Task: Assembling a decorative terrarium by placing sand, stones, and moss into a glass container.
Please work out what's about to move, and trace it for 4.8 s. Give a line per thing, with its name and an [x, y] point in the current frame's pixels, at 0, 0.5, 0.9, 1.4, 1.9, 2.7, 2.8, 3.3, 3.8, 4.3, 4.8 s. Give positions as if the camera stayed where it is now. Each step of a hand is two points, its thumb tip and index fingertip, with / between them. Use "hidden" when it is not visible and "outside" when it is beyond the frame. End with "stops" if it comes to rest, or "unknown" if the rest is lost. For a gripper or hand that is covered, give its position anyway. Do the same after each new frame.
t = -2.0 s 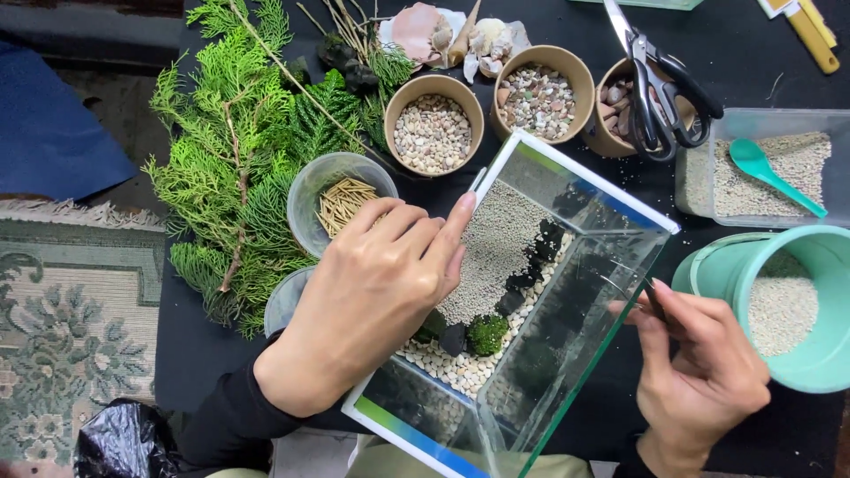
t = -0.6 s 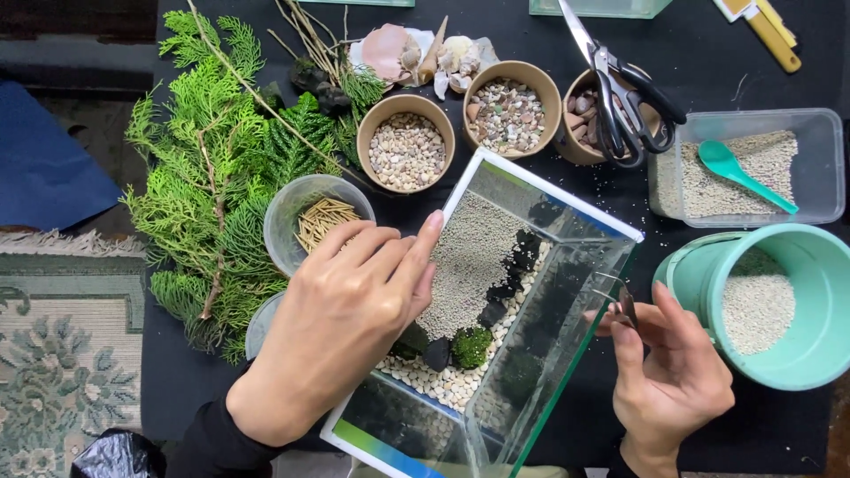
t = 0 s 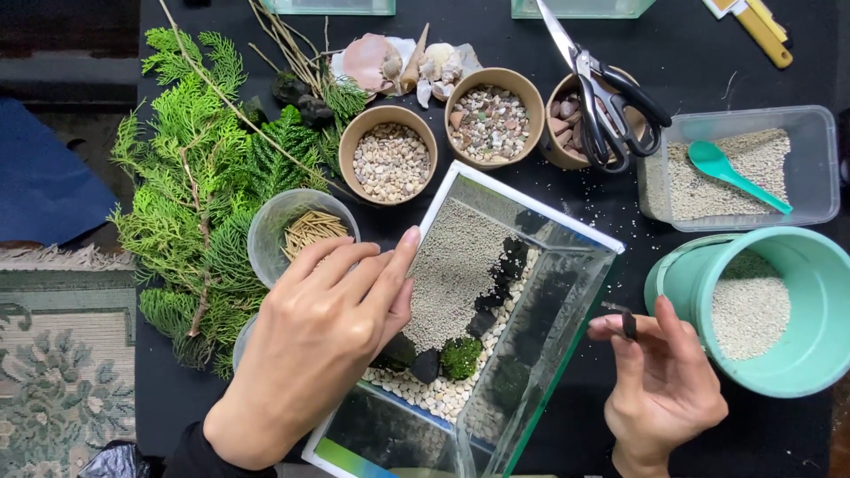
metal tweezers: [623, 320] [717, 385] [507, 120] [394, 150] [391, 152] [389, 147] [389, 147] [381, 147] [385, 143] [384, 133] [563, 256]
left hand: [407, 282]/[414, 239] [406, 288]/[413, 236] [380, 280]/[411, 233] stops
right hand: [624, 330]/[661, 301] [710, 389]/[682, 373] [545, 129]/[479, 102] [389, 122]/[408, 128] [382, 126]/[408, 128] [387, 108]/[412, 113] [381, 110]/[412, 118] [382, 117]/[419, 123] [393, 105]/[415, 115] [390, 114]/[416, 115] [609, 270]/[571, 231]

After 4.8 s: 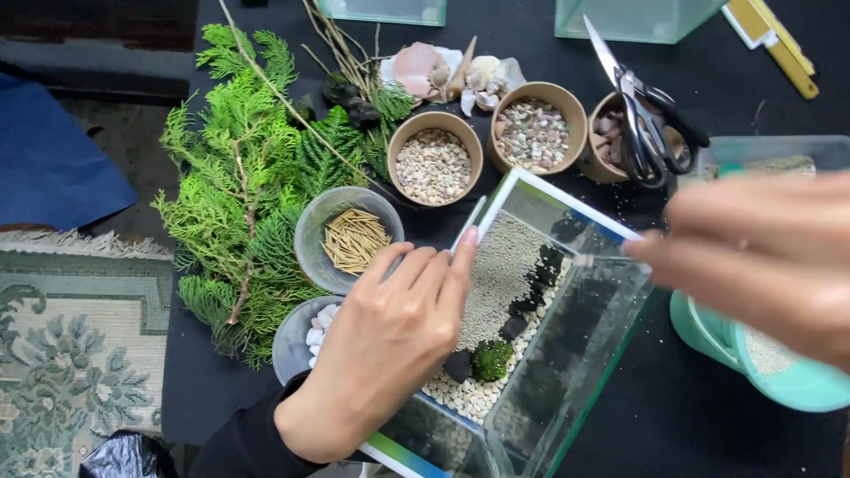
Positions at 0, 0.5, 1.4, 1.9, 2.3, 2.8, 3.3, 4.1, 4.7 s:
metal tweezers: [624, 260] hidden hidden hidden [566, 258] [663, 299] [632, 338] [628, 345] [665, 396]
left hand: [436, 276]/[472, 232] [453, 271]/[472, 225] [443, 272]/[472, 229] [453, 273]/[475, 228] [459, 277]/[478, 229] [462, 277]/[479, 228] [462, 277]/[475, 228] [464, 276]/[472, 227] [451, 316]/[428, 269]
right hand: [668, 275]/[636, 236] [557, 295]/[563, 309] [550, 281]/[555, 290] [567, 282]/[566, 290] [663, 276]/[587, 240] [675, 304]/[693, 292] [639, 345]/[644, 331] [638, 355]/[646, 337] [659, 382]/[674, 356]

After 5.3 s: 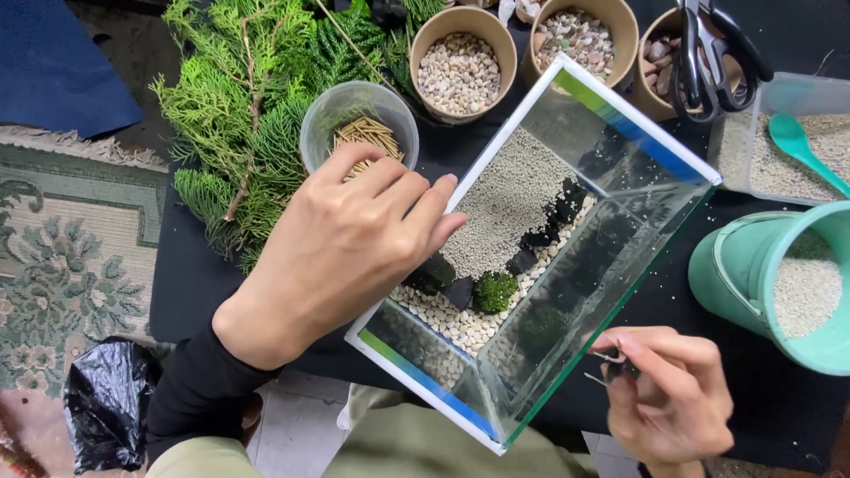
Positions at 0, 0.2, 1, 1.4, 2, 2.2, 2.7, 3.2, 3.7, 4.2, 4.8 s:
metal tweezers: [611, 368] [620, 358] [490, 12] [466, 30] [467, 29] [467, 29] hidden hidden hidden hidden hidden
left hand: [463, 217]/[446, 185] [460, 216]/[446, 184] [480, 207]/[437, 215] [475, 202]/[432, 220] [473, 205]/[433, 224] [474, 205]/[433, 224] [466, 197]/[426, 219] stops
right hand: [625, 368]/[629, 340] [638, 357]/[643, 332] outside [479, 7]/[483, 14] [481, 11]/[492, 12] [491, 1]/[500, 6] unknown

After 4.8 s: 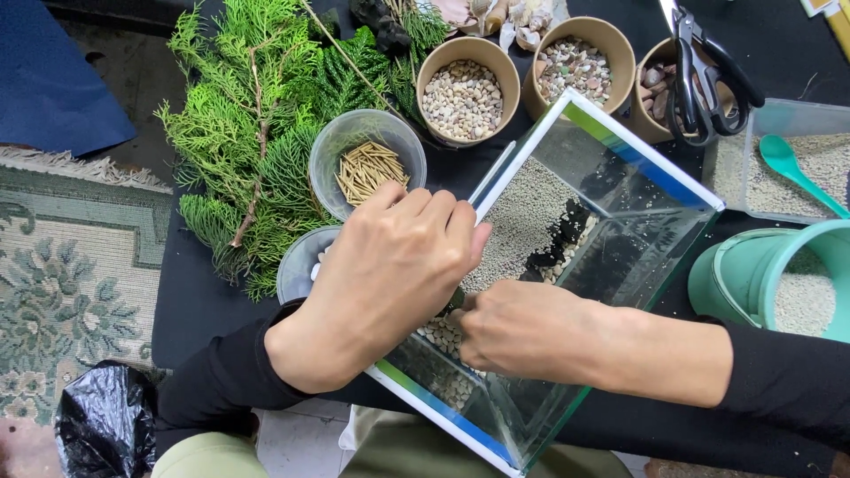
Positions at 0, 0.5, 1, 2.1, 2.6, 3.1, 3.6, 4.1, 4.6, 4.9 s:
metal tweezers: hidden hidden hidden hidden hidden [471, 312] [608, 193] [498, 32] [461, 65] [459, 69]
left hand: [485, 224]/[453, 244] [486, 225]/[452, 244] [485, 222]/[452, 246] [486, 225]/[452, 246] [484, 226]/[451, 246] [485, 227]/[453, 241] [500, 234]/[451, 236] [499, 231]/[452, 244] [494, 230]/[448, 243] [492, 229]/[449, 242]
right hand: [483, 337]/[505, 344] [486, 342]/[502, 345] [482, 343]/[502, 349] [485, 337]/[504, 345] [485, 339]/[503, 346] [519, 315]/[513, 324] [654, 215]/[598, 166] [506, 54]/[503, 32] [477, 54]/[485, 58] [471, 62]/[482, 60]

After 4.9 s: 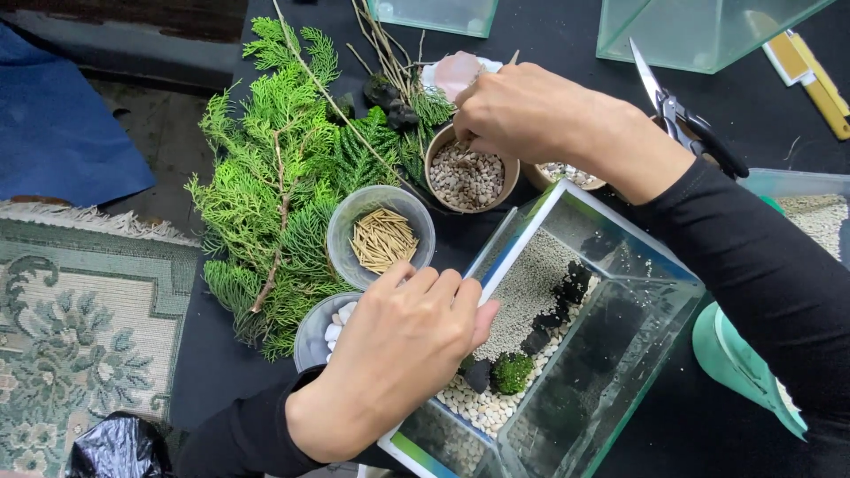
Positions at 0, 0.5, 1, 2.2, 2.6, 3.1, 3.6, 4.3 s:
metal tweezers: [465, 146] [462, 145] [459, 151] [530, 144] hidden hidden hidden [483, 345]
left hand: [500, 304]/[460, 317] [499, 305]/[458, 317] [500, 304]/[459, 317] [499, 301]/[461, 313] [495, 301]/[463, 303] stops
right hand: [475, 140]/[485, 138] [470, 136]/[480, 135] [462, 135]/[482, 143] [528, 159]/[514, 142] [563, 397]/[562, 384] [456, 402]/[464, 396] [457, 387]/[458, 383] [519, 384]/[489, 360]

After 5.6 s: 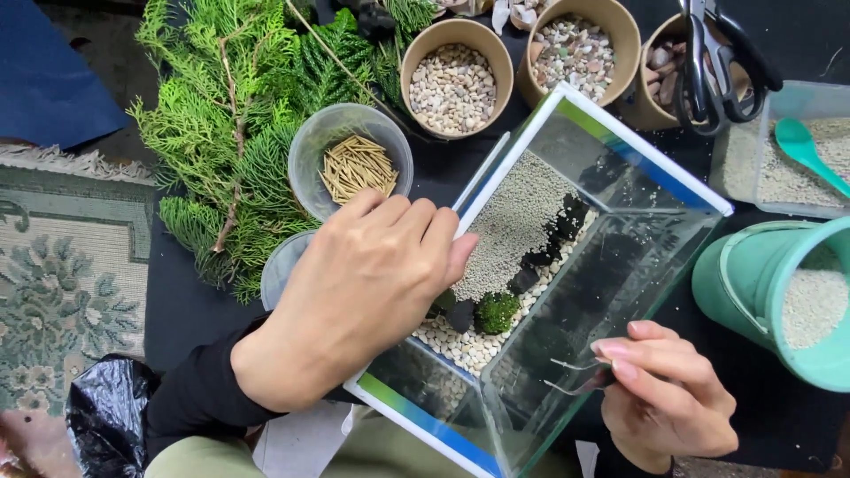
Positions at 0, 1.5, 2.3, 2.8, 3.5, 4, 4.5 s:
glass terrarium tank with sand, stones and moss: [531, 284] [531, 284] [538, 286] [539, 287] [553, 295] [560, 296] [564, 297]
metal tweezers: [590, 374] [762, 294] [795, 244] [772, 221] [794, 324] [784, 354] outside
left hand: [478, 240]/[428, 263] [511, 287]/[462, 189] [467, 266]/[410, 256] [464, 254]/[415, 282] [493, 228]/[448, 230] [515, 225]/[465, 219] [511, 227]/[455, 224]
right hand: [617, 363]/[616, 367] [705, 291]/[756, 275] [720, 245]/[746, 204] [712, 263]/[721, 196] [704, 319]/[756, 279] [701, 360]/[759, 330] outside

